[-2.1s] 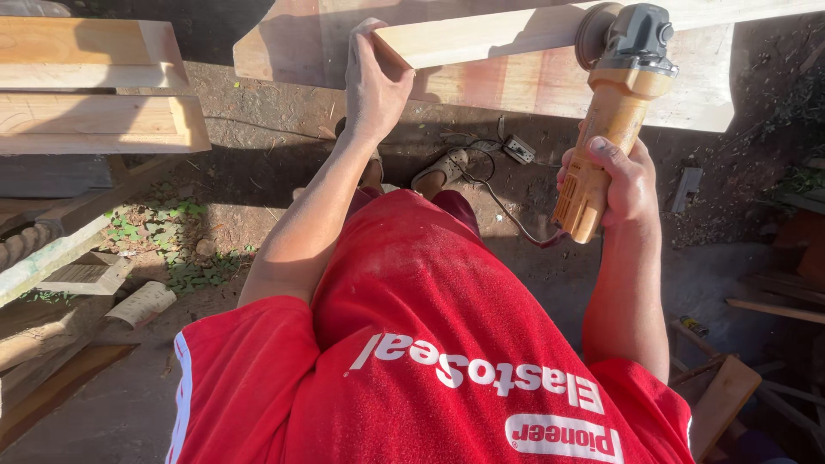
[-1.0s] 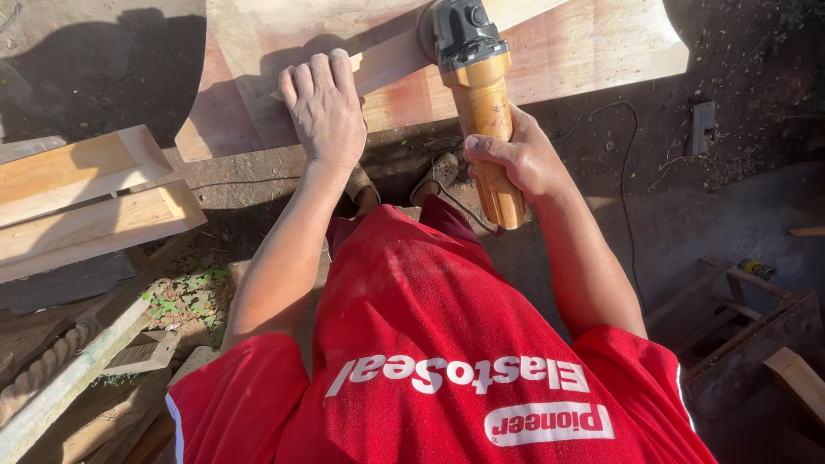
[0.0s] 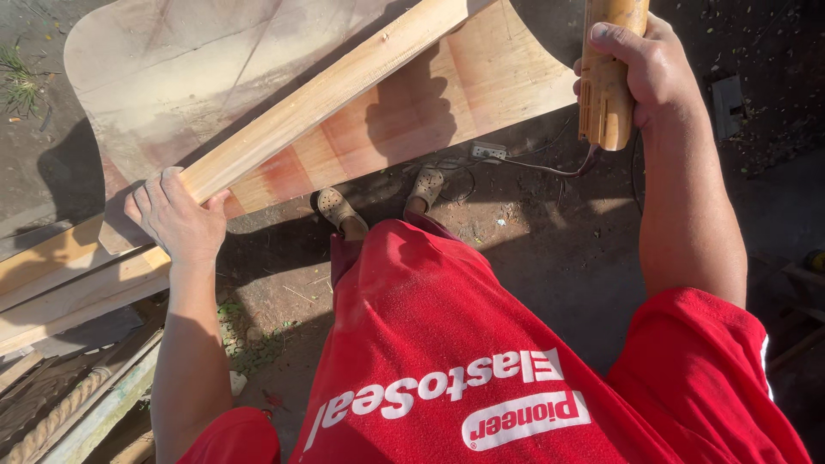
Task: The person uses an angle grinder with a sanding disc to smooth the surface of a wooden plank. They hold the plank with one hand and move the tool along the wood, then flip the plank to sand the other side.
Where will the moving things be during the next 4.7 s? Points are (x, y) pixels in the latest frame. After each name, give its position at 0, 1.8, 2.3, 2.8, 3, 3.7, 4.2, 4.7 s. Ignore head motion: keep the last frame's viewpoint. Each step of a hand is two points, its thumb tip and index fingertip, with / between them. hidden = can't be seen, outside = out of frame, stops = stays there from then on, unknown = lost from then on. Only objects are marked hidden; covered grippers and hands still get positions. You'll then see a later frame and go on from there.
yellow angle grinder with sanding disc: (614, 32) (235, 206) (262, 180) (415, 107) (400, 121) (319, 157) (153, 239) (237, 199)
long pale wooden plank with mitered ends: (374, 58) (291, 111) (306, 98) (320, 97) (313, 102) (275, 103) (248, 136) (267, 121)
left hand: (225, 198)/(176, 175) (150, 214)/(141, 200) (128, 185)/(120, 186) (126, 181)/(136, 185) (123, 181)/(121, 182) (137, 187)/(142, 184) (95, 226)/(115, 187) (124, 207)/(112, 199)
right hand: (595, 35)/(591, 25) (243, 251)/(255, 220) (269, 223)/(283, 197) (409, 144)/(416, 129) (392, 157)/(398, 143) (318, 196)/(329, 173) (169, 281)/(187, 246) (248, 242)/(264, 215)

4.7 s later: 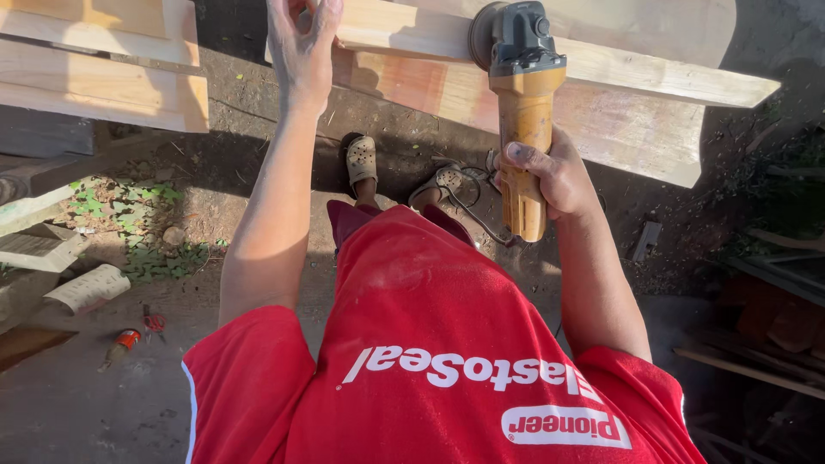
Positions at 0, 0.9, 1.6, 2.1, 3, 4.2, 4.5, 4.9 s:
yellow angle grinder with sanding disc: (525, 106) (728, 171) (788, 187) outside (779, 184) (787, 173) (671, 162) (581, 148)
long pale wooden plank with mitered ends: (567, 59) (567, 80) (601, 95) (598, 93) (577, 90) (556, 86) (598, 92) (647, 110)
left hand: (333, 14)/outside (515, 98)/(541, 55) (521, 108)/(553, 70) (517, 110)/(544, 73) (514, 112)/(540, 74) (501, 100)/(515, 54) (484, 97)/(511, 39) (418, 83)/(428, 46)
right hand: (513, 150)/(510, 134) (710, 193)/(700, 178) (772, 205)/(760, 192) (817, 212)/(802, 198) (768, 211)/(753, 190) (765, 190)/(751, 182) (655, 192)/(647, 176) (572, 190)/(562, 161)

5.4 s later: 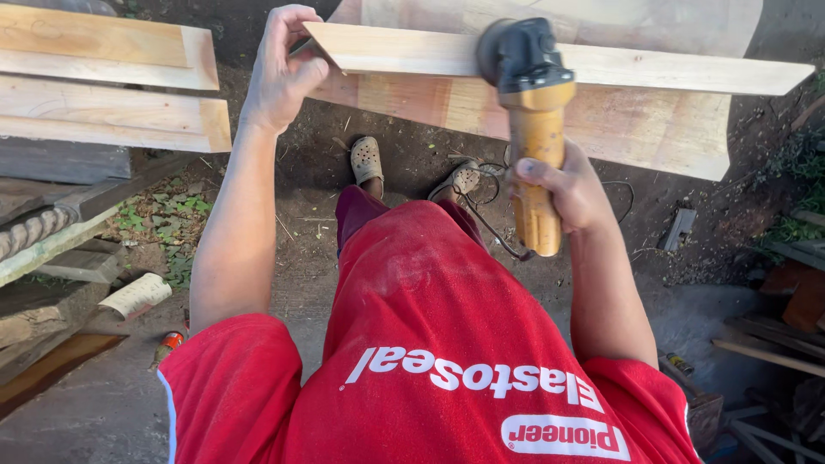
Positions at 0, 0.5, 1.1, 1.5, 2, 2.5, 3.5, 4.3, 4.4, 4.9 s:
yellow angle grinder with sanding disc: (535, 125) (696, 210) (661, 253) (625, 214) (704, 252) (668, 222) (387, 151) (479, 149) (497, 146) (440, 143)
long pale wooden plank with mitered ends: (574, 64) (579, 67) (551, 88) (545, 82) hidden hidden (497, 79) (532, 68) (545, 68) (526, 59)
left hand: (327, 71)/(318, 23) (428, 93)/(453, 9) (481, 97)/(482, 41) (490, 136)/(530, 56) unknown
right hand: (525, 167)/(521, 146) (671, 240)/(655, 209) (638, 279)/(627, 251) (607, 244)/(600, 220) (686, 272)/(672, 247) (652, 259)/(638, 230) (387, 202)/(392, 170) (461, 187)/(468, 167) (482, 182)/(488, 164) (430, 183)/(433, 164)

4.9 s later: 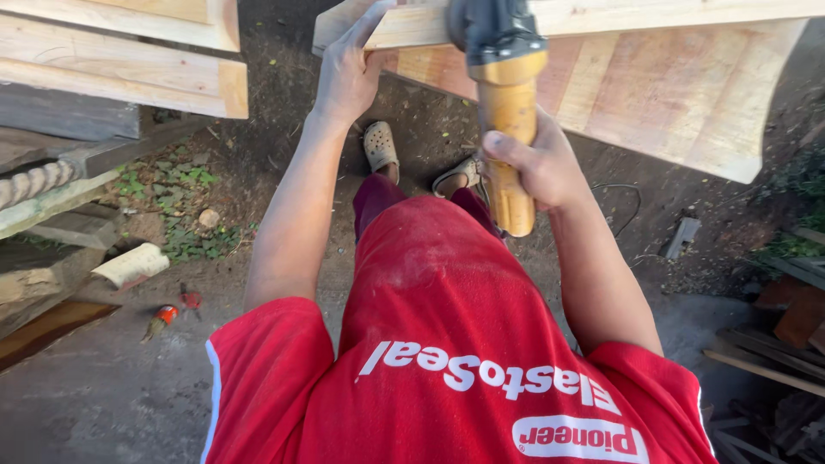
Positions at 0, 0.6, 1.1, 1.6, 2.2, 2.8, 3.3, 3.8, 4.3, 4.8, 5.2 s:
yellow angle grinder with sanding disc: (505, 98) (556, 106) (606, 96) (584, 102) (811, 117) outside outside (824, 114) (674, 86) (788, 96) outside
long pale wooden plank with mitered ends: (606, 13) (610, 18) (546, 20) (632, 23) (658, 41) (662, 45) (637, 34) (636, 39) (675, 17) (641, 25) (638, 26)
left hand: (389, 52)/(387, 5) (392, 54)/(389, 4) (399, 50)/(396, 3) (474, 70)/outside (502, 63)/(519, 27) (484, 74)/(496, 43) (456, 81)/(465, 48) (474, 66)/(484, 32) (507, 45)/(523, 12) (499, 51)/(516, 18) (472, 58)/(487, 25)
right hand: (491, 142)/(490, 124) (531, 138)/(530, 121) (580, 129)/(578, 117) (574, 146)/(572, 119) (790, 136)/(772, 127) outside outside (806, 143)/(791, 128) (657, 126)/(652, 100) (760, 122)/(752, 111) (796, 119)/(783, 110)

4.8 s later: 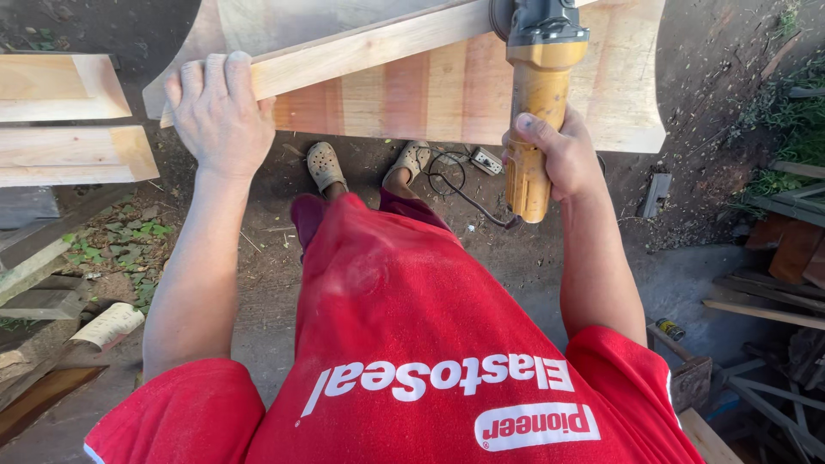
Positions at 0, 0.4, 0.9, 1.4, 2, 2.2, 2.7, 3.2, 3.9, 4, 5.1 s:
yellow angle grinder with sanding disc: (540, 88) (589, 72) (639, 63) (472, 90) (299, 150) (296, 147) (543, 134) (599, 209) (586, 245) (585, 237) (583, 215)
long pale wooden plank with mitered ends: (419, 34) (424, 33) (422, 30) (416, 23) (447, 26) (458, 26) (473, 30) (473, 30) outside outside hidden
left hand: (255, 101)/(239, 72) (237, 112)/(221, 83) (224, 125)/(201, 101) (245, 105)/(220, 79) (233, 104)/(217, 66) (231, 105)/(222, 76) (376, 219)/(380, 200) (528, 264)/(561, 249) outside outside unknown
right hand: (519, 121)/(521, 107) (556, 109)/(553, 98) (615, 98)/(611, 86) (467, 135)/(466, 118) (301, 199)/(303, 164) (298, 194)/(305, 161) (528, 159)/(510, 137) (590, 230)/(573, 200) (590, 248)/(568, 231) (587, 244)/(564, 227) (584, 237)/(557, 212)

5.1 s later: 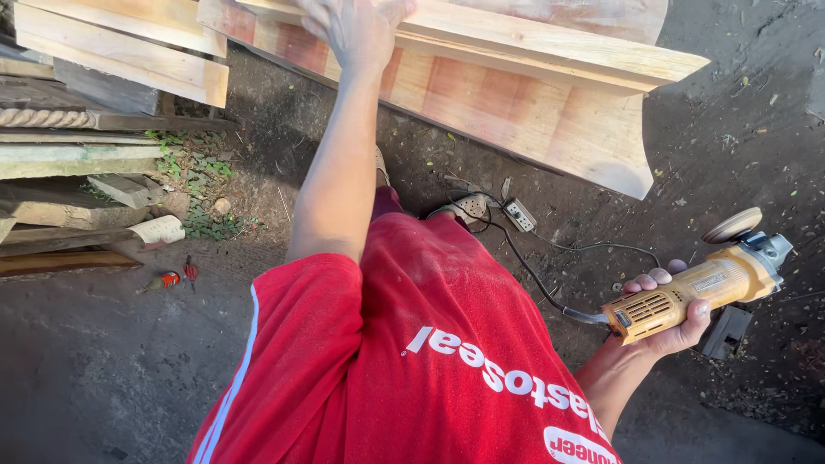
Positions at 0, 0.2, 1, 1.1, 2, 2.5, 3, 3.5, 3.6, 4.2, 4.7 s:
yellow angle grinder with sanding disc: (706, 286) (697, 298) (586, 146) (550, 121) (420, 87) (439, 102) (574, 159) (750, 239) (773, 250) (744, 232) (770, 287)
long pale wooden plank with mitered ends: hidden hidden (540, 59) (540, 59) (564, 88) (573, 95) (572, 100) (589, 119) (585, 120) (564, 126) hidden
right hand: (701, 308)/(674, 276) (692, 325)/(671, 291) (546, 184)/(557, 147) (510, 161)/(524, 127) (394, 122)/(413, 108) (407, 134)/(426, 120) (539, 181)/(547, 174) (722, 252)/(714, 246) (748, 262)/(737, 255) (712, 260)/(709, 246) (734, 304)/(724, 275)

